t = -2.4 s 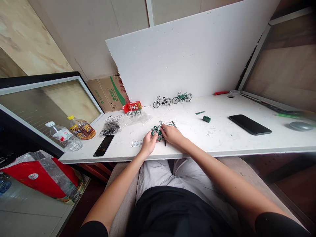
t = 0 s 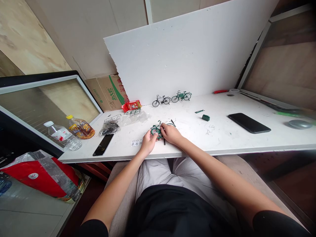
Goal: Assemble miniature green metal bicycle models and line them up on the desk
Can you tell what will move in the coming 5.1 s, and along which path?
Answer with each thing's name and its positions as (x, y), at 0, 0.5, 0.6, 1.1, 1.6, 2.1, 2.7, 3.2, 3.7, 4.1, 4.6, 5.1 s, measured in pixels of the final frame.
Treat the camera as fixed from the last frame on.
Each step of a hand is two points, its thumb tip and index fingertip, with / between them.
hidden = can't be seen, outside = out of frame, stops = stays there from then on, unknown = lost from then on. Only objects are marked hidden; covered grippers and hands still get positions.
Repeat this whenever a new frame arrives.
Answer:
left hand: (158, 132)/(157, 132) (158, 132)/(157, 131) (158, 132)/(157, 131) (157, 132)/(157, 132) (158, 132)/(157, 132) (158, 132)/(157, 132) (158, 132)/(157, 131) (155, 132)/(157, 130) (154, 131)/(156, 130) (154, 129)/(155, 130) (153, 129)/(153, 128) (153, 129)/(153, 126)
right hand: (161, 128)/(162, 129) (161, 128)/(162, 129) (161, 128)/(162, 129) (161, 128)/(161, 129) (161, 128)/(161, 129) (161, 128)/(161, 129) (161, 127)/(161, 129) (161, 128)/(159, 127) (158, 130)/(157, 130) (157, 133)/(156, 131) (155, 135)/(157, 132) (157, 137)/(157, 136)

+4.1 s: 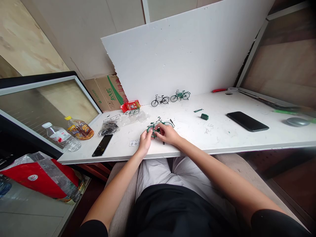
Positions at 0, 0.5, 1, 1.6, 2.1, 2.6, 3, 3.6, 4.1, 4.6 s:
green miniature bicycle model: (156, 127) (155, 124) (156, 124) (157, 123) (156, 123) (154, 122) (154, 121) (152, 121) (152, 120) (156, 124)
left hand: (153, 129)/(154, 129) (152, 129)/(152, 127) (152, 129)/(152, 126) (152, 129)/(153, 128) (151, 128)/(151, 130) (150, 128)/(149, 130) (149, 128)/(148, 130) (148, 128)/(148, 130) (149, 127)/(148, 130) (152, 128)/(153, 130)
right hand: (156, 133)/(155, 130) (154, 135)/(156, 132) (156, 137)/(156, 136) (157, 134)/(159, 135) (158, 133)/(159, 134) (163, 119)/(165, 124) (175, 122)/(173, 124) (165, 126)/(164, 128) (162, 125)/(162, 127) (161, 127)/(159, 127)

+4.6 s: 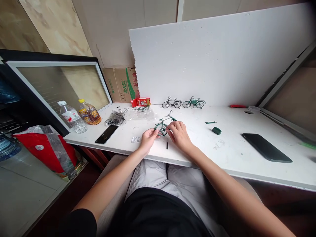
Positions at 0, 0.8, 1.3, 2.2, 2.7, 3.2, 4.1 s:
green miniature bicycle model: (164, 126) (167, 134) (164, 134) (165, 135) (166, 133) (163, 128) (164, 131)
small black screwdriver: (167, 145) (167, 145) (167, 145) (167, 145) (167, 145) (167, 146) (174, 126)
right hand: (168, 130)/(167, 130) (168, 134)/(165, 135) (166, 135)/(164, 136) (166, 137)/(162, 136) (171, 133)/(168, 131) (171, 143)/(166, 148) (171, 128)/(172, 126)

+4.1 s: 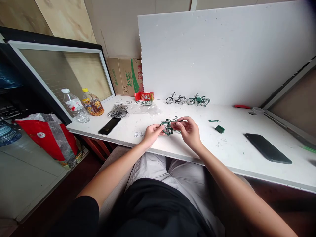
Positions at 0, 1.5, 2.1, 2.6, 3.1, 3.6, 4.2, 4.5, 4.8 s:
small black screwdriver: (180, 121) (177, 125) (177, 125) (177, 125) (185, 121) (199, 125) (214, 156) (213, 157) (206, 154)
right hand: (178, 123)/(178, 121) (175, 126)/(174, 125) (175, 126)/(174, 124) (175, 126)/(174, 125) (182, 120)/(181, 118) (191, 127)/(191, 129) (205, 157)/(201, 157) (204, 157)/(200, 158) (201, 154)/(201, 155)

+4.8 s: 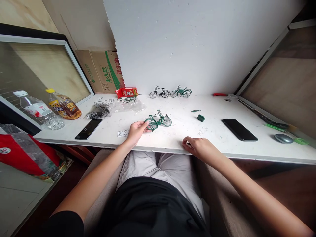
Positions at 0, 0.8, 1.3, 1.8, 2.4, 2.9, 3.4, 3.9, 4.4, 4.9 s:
green miniature bicycle model: (157, 121) (155, 120) (155, 119) (156, 119) (153, 119) stops
small black screwdriver: (188, 144) (160, 124) (167, 118) stops
right hand: (185, 144)/(185, 145) (155, 124)/(155, 127) (154, 125)/(154, 128) (154, 125)/(154, 127) (153, 123)/(154, 128) (152, 123)/(157, 130) stops

